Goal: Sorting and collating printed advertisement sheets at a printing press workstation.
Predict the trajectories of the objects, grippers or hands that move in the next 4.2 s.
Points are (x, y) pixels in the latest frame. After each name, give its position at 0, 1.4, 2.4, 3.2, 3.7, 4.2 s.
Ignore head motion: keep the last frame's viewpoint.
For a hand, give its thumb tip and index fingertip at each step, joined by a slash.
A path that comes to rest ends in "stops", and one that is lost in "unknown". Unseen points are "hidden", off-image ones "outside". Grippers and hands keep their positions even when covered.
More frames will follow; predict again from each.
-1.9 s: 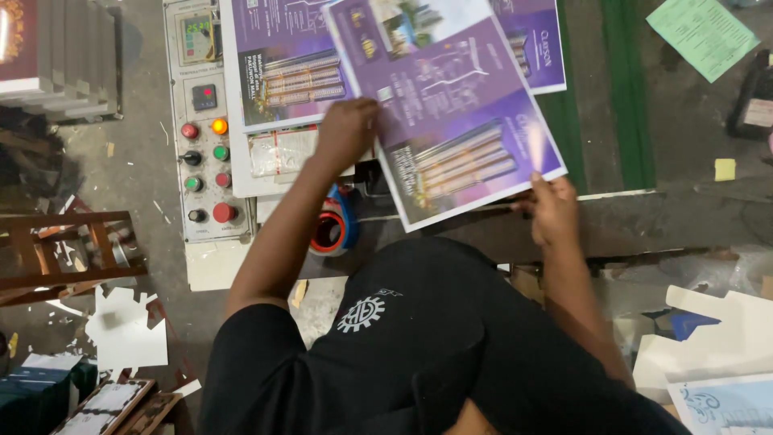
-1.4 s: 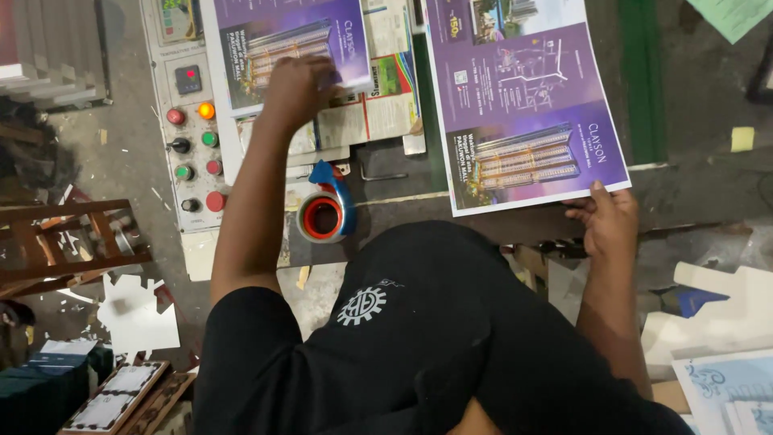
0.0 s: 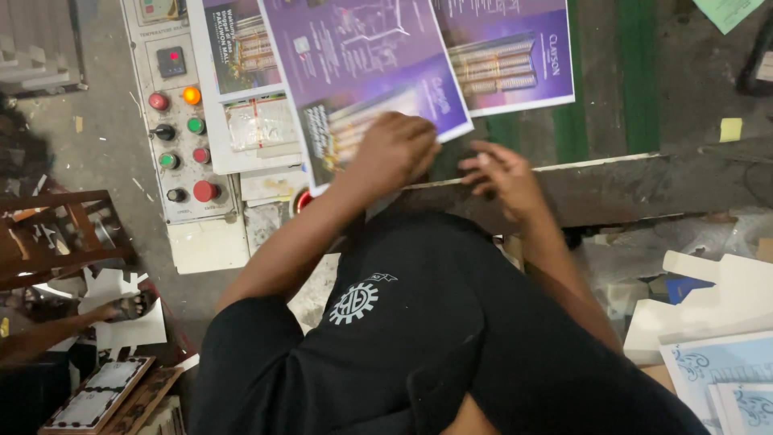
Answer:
purple advertisement sheet: (360, 73) (521, 97) (505, 46) hidden hidden hidden
purple advertisement sheet: (239, 48) (241, 24) (352, 60) (509, 84) (522, 97) (510, 91)
purple advertisement sheet: hidden (333, 45) (333, 45) (333, 45) (234, 26) (314, 46)
left hand: (433, 147)/(431, 136) (287, 29)/(294, 39) (420, 141)/(418, 129) (338, 85)/(332, 47) (289, 20)/(292, 21) (348, 69)/(342, 75)
right hand: (486, 155)/(478, 146) (588, 181)/(579, 177) (493, 152)/(488, 142) (582, 158)/(574, 153) (591, 178)/(582, 176) (565, 151)/(559, 147)

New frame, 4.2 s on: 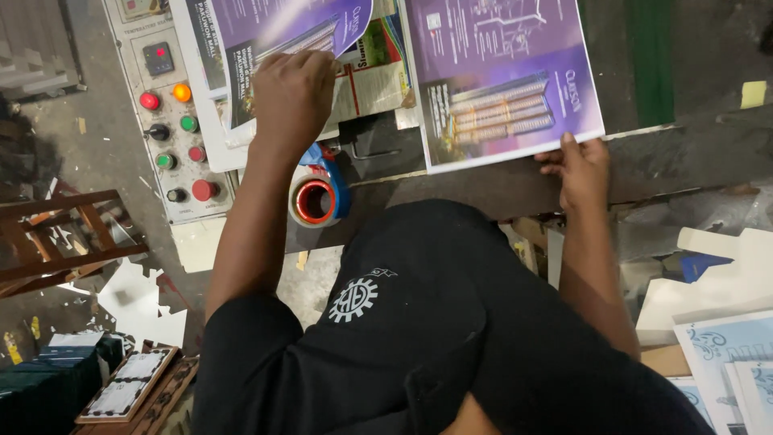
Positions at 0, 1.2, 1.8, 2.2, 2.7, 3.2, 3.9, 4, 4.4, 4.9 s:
purple advertisement sheet: (505, 73) outside hidden hidden hidden hidden hidden hidden hidden hidden
purple advertisement sheet: (290, 42) (471, 70) (525, 80) (517, 82) (510, 37) (510, 37) hidden hidden hidden hidden
purple advertisement sheet: (208, 48) (208, 48) (221, 19) (277, 26) (300, 41) (380, 56) (514, 77) (521, 81) (521, 81) (501, 65)
purple advertisement sheet: hidden hidden (327, 36) (327, 36) (327, 36) (327, 36) (327, 36) (265, 25) (228, 25) (298, 41)
left hand: (333, 62)/(327, 68) (344, 69)/(332, 40) (272, 13)/(270, 24) (312, 47)/(314, 51) (353, 78)/(351, 71) (455, 148)/(448, 134) (332, 68)/(323, 45) (325, 58)/(319, 46) (285, 25)/(287, 33) (349, 69)/(344, 70)
right hand: (566, 132)/(560, 128) (570, 129)/(559, 126) (602, 157)/(593, 154) (587, 153)/(579, 149) (566, 126)/(564, 115) (481, 133)/(471, 132) (598, 148)/(587, 145) (600, 154)/(590, 152) (595, 159)/(586, 156) (571, 113)/(563, 110)

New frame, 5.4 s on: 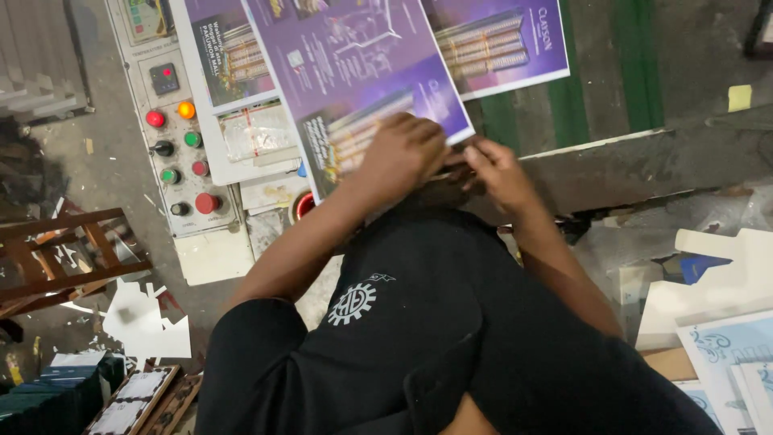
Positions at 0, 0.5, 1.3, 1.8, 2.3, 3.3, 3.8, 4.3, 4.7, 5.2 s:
purple advertisement sheet: (360, 79) (458, 89) (510, 94) (492, 83) (491, 44) hidden hidden hidden hidden hidden
purple advertisement sheet: (230, 54) (230, 54) (214, 42) (286, 61) (328, 74) (502, 77) (503, 89) (490, 77) (479, 49) (479, 49)
purple advertisement sheet: hidden hidden (209, 62) (209, 62) (209, 62) (258, 54) (238, 53) (286, 63) (308, 69) (402, 78)
left hand: (445, 150)/(438, 140) (354, 83)/(352, 71) (274, 30)/(276, 35) (333, 77)/(329, 80) (414, 135)/(410, 123) (327, 77)/(319, 56) (294, 57)/(296, 62) (346, 87)/(343, 84) (378, 121)/(376, 109) (404, 115)/(404, 110)
right hand: (473, 149)/(460, 141) (556, 137)/(551, 137) (598, 165)/(589, 164) (568, 128)/(561, 128) (500, 140)/(493, 129) (598, 152)/(591, 149) (593, 160)/(584, 159) (568, 115)/(563, 114) (526, 133)/(524, 120) (514, 125)/(505, 119)

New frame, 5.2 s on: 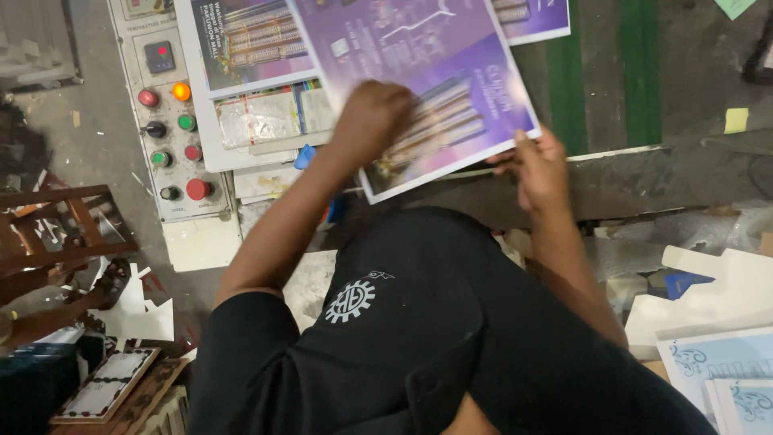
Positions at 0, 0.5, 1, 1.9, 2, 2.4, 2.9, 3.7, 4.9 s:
purple advertisement sheet: (417, 79) (512, 88) (515, 96) (501, 50) (501, 50) (501, 50) hidden hidden hidden
purple advertisement sheet: (248, 42) (248, 42) (289, 38) (330, 57) (355, 70) (422, 84) (518, 92) (508, 88) (521, 16)
purple advertisement sheet: hidden hidden hidden (236, 44) (236, 44) (236, 44) (236, 44) (259, 30) (396, 69)
left hand: (410, 115)/(409, 110) (338, 76)/(330, 54) (328, 64)/(321, 51) (392, 116)/(389, 105) (424, 141)/(422, 127) (406, 111)/(405, 107) (329, 80)/(321, 39) (295, 22)/(289, 30) (429, 133)/(425, 118)
right hand: (517, 131)/(509, 125) (599, 155)/(590, 149) (596, 169)/(588, 163) (526, 140)/(523, 126) (489, 147)/(482, 135) (517, 136)/(508, 135) (604, 159)/(596, 155) (576, 144)/(571, 141) (476, 131)/(465, 127)

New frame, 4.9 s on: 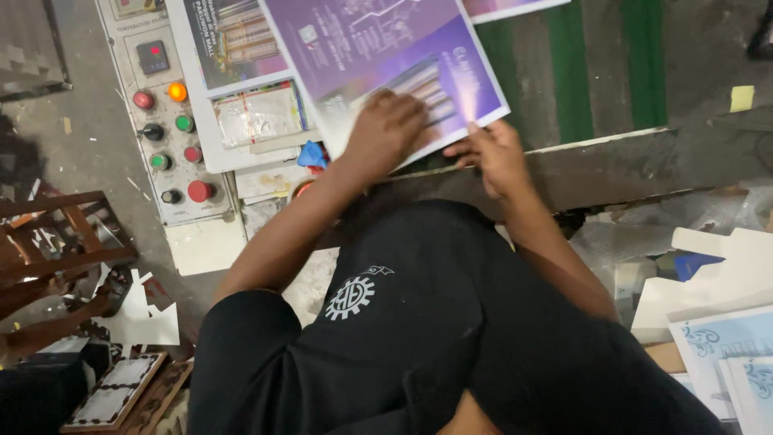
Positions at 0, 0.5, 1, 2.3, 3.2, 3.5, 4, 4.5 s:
purple advertisement sheet: (386, 66) (513, 92) (513, 90) (540, 11) hidden hidden hidden hidden
purple advertisement sheet: (236, 46) (236, 46) (241, 36) (435, 79) (519, 86) (508, 79) (500, 36) (500, 36)
purple advertisement sheet: hidden hidden (319, 39) (319, 39) (288, 36) (272, 34) (308, 46) (395, 74)
left hand: (423, 130)/(419, 115) (325, 77)/(310, 38) (280, 21)/(283, 24) (367, 83)/(366, 75) unknown
right hand: (472, 125)/(461, 121) (595, 153)/(587, 145) (580, 157)/(575, 150) (523, 131)/(514, 127) (582, 163)/(576, 157) (559, 148)/(554, 143) (546, 131)/(548, 117) (485, 132)/(476, 125)

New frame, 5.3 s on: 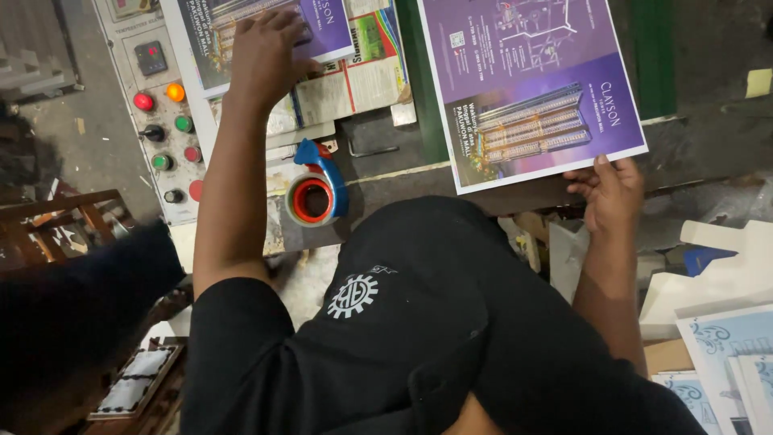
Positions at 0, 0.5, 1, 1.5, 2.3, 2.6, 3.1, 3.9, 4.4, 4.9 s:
purple advertisement sheet: (531, 82) (509, 84) (504, 36) (504, 36) hidden hidden hidden hidden hidden hidden
purple advertisement sheet: (260, 36) (216, 32) (265, 27) (378, 64) (520, 81) (521, 82) (504, 69) (499, 23) hidden hidden
purple advertisement sheet: hidden (321, 35) (321, 35) (321, 35) (257, 30) (207, 27) (252, 31) (318, 51) (447, 62) (520, 78)
purple advertisement sheet: hidden hidden hidden hidden hidden (317, 33) (317, 33) (294, 47) (283, 53) (308, 38)
left hand: (314, 67)/(300, 29) (262, 20)/(263, 25) (303, 50)/(302, 51) (449, 147)/(446, 126) (309, 60)/(301, 43) (248, 7)/(255, 11) (294, 42)/(290, 48) (384, 84)/(374, 77) (381, 100)/(378, 78) (320, 91)/(313, 79)
right hand: (601, 154)/(594, 146) (571, 153)/(565, 146) (557, 121)/(559, 105) (465, 126)/(454, 123) (596, 150)/(588, 147) (590, 156)/(584, 153) (564, 122)/(559, 119) (454, 128)/(444, 112) (517, 120)/(512, 110) (589, 158)/(586, 147)

